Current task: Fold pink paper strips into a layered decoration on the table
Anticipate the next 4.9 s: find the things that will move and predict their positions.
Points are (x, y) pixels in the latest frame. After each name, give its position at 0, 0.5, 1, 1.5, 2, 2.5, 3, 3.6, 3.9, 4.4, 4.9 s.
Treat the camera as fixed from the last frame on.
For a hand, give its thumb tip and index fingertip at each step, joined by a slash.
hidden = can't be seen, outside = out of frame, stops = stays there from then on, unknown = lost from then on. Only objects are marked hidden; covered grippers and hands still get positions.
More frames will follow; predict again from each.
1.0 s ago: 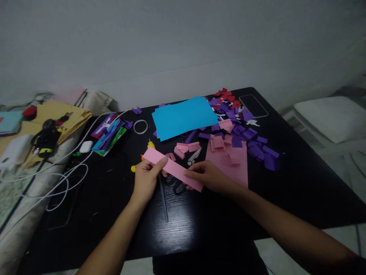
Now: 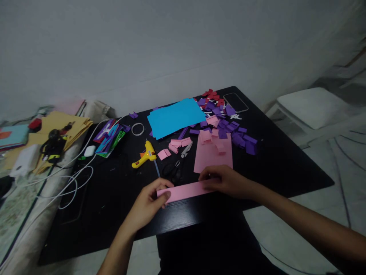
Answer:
long folded pink paper strip: (186, 191) (193, 204) (196, 218) (195, 217) (194, 212) (206, 209) (193, 203) (194, 214) stops
left hand: (186, 195)/(187, 192) (193, 216)/(190, 208) (194, 238)/(193, 228) (187, 223)/(188, 226) (190, 221)/(193, 213) (210, 230)/(208, 235) (224, 241)/(223, 254) (201, 229)/(209, 222) stops
right hand: (216, 189)/(214, 187) (227, 214)/(223, 209) (233, 226)/(225, 218) (229, 213)/(228, 214) (230, 207)/(225, 204) (225, 189)/(220, 179) (218, 208)/(210, 205) (220, 226)/(213, 223) (226, 224)/(218, 223) (225, 221)/(218, 224) (222, 220)/(216, 223)

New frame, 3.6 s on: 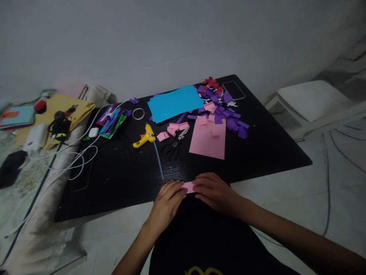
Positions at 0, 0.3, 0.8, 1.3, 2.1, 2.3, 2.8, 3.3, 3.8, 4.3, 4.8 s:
long folded pink paper strip: (189, 187) (190, 186) (191, 186) (191, 187) (191, 186) (192, 186) (194, 185) (192, 185) (187, 187) (184, 189) (180, 191)
left hand: (194, 199)/(202, 194) (195, 199)/(201, 193) (195, 199)/(201, 195) (194, 199)/(200, 195) (196, 198)/(201, 198) (196, 198)/(202, 197) (197, 198)/(201, 198) (196, 198)/(201, 198) (193, 198)/(196, 198) (188, 200)/(191, 200) (186, 201)/(190, 198)
right hand: (210, 197)/(205, 194) (215, 195)/(208, 194) (215, 192)/(209, 195) (212, 192)/(207, 194) (212, 192)/(205, 187) (214, 192)/(210, 185) (229, 187)/(225, 180) (219, 198)/(214, 187) (207, 199)/(200, 186) (202, 199)/(195, 189) (199, 198)/(191, 196)

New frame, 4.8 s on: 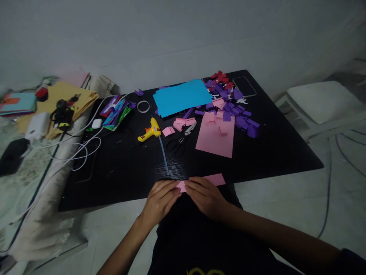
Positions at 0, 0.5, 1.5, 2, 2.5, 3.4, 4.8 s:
long folded pink paper strip: (184, 186) (184, 184) (195, 182) (195, 184) (203, 180) (197, 181) (197, 181)
left hand: (190, 197)/(194, 194) (190, 196)/(195, 193) (187, 196)/(192, 186) (191, 195)/(192, 185) (209, 196)/(214, 182) (191, 195)/(196, 182) (191, 195)/(195, 182)
right hand: (204, 195)/(195, 192) (200, 195)/(192, 193) (205, 197)/(196, 191) (231, 191)/(223, 182) (234, 190)/(224, 182) (230, 180)/(229, 180) (234, 173)/(240, 181)

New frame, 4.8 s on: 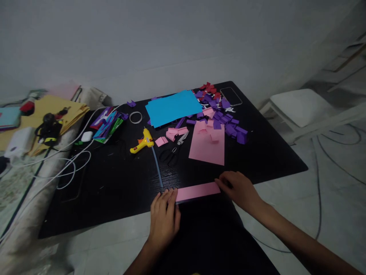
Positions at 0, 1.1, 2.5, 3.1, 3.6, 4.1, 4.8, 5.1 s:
long folded pink paper strip: (192, 192) (192, 193) (192, 193) (192, 192) (183, 195) (188, 194) (191, 192) (166, 198)
left hand: (186, 207)/(190, 194) (186, 207)/(190, 194) (186, 206)/(190, 193) (186, 207)/(190, 193) (185, 207)/(190, 194) (187, 208)/(192, 193) (192, 209)/(191, 193) (205, 193)/(207, 198)
right hand: (228, 182)/(234, 189) (230, 182)/(230, 183) (231, 182)/(230, 184) (230, 182)/(230, 184) (199, 189)/(200, 193) (206, 188)/(206, 191) (225, 184)/(224, 186) (213, 192)/(212, 196)

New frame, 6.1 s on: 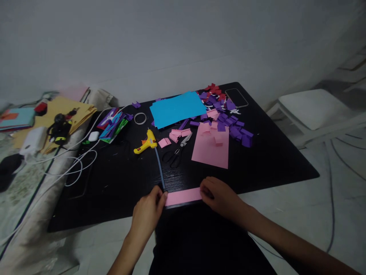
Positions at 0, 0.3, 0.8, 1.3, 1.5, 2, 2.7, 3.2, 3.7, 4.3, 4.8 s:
long folded pink paper strip: (189, 196) (189, 196) (192, 195) (186, 160) (181, 159) (186, 158) (182, 159) (186, 174) (186, 171) (187, 175) (183, 172)
left hand: (177, 196)/(175, 204) (172, 197)/(169, 206) (198, 193)/(201, 190) (190, 159)/(192, 163) (190, 158)/(191, 162) (186, 158)/(185, 161) (182, 146)/(179, 140) (188, 149)/(187, 147) (189, 151)/(190, 145) (192, 154)/(192, 149) (192, 152)/(192, 150)
right hand: (217, 195)/(218, 199) (214, 197)/(213, 195) (212, 194)/(210, 195) (205, 160)/(203, 162) (197, 157)/(197, 160) (225, 155)/(225, 157) (193, 160)/(196, 161) (193, 153)/(196, 157) (193, 153)/(197, 152) (190, 163)/(196, 157) (191, 158)/(196, 156)

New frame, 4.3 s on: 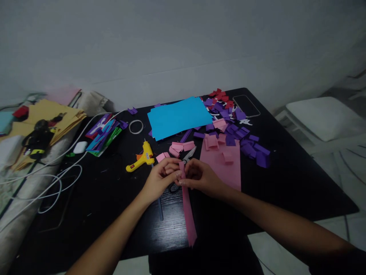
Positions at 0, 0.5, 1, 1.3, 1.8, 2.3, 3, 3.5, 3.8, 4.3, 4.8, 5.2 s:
long folded pink paper strip: (187, 203) (182, 199) (181, 189) (177, 185) (179, 186) (177, 176) (177, 178) (176, 187) (176, 186) (173, 202) (171, 203) (168, 201)
left hand: (194, 175)/(193, 166) (194, 173)/(194, 168) (203, 188)/(200, 171) (197, 181)/(197, 168) (198, 179)/(198, 168) (199, 180)/(199, 173) (195, 172)/(198, 182) (201, 183)/(200, 184) (202, 184)/(198, 185) (201, 180)/(198, 183) (200, 177)/(199, 182) (198, 176)/(196, 183)
right hand: (191, 187)/(199, 177) (193, 181)/(199, 176) (197, 175)/(201, 171) (197, 179)/(204, 165) (194, 188)/(198, 163) (200, 169)/(200, 168) (202, 166)/(201, 166) (202, 166)/(201, 171) (203, 163)/(205, 162) (198, 172)/(200, 172) (197, 174)/(198, 173) (198, 176)/(197, 173)

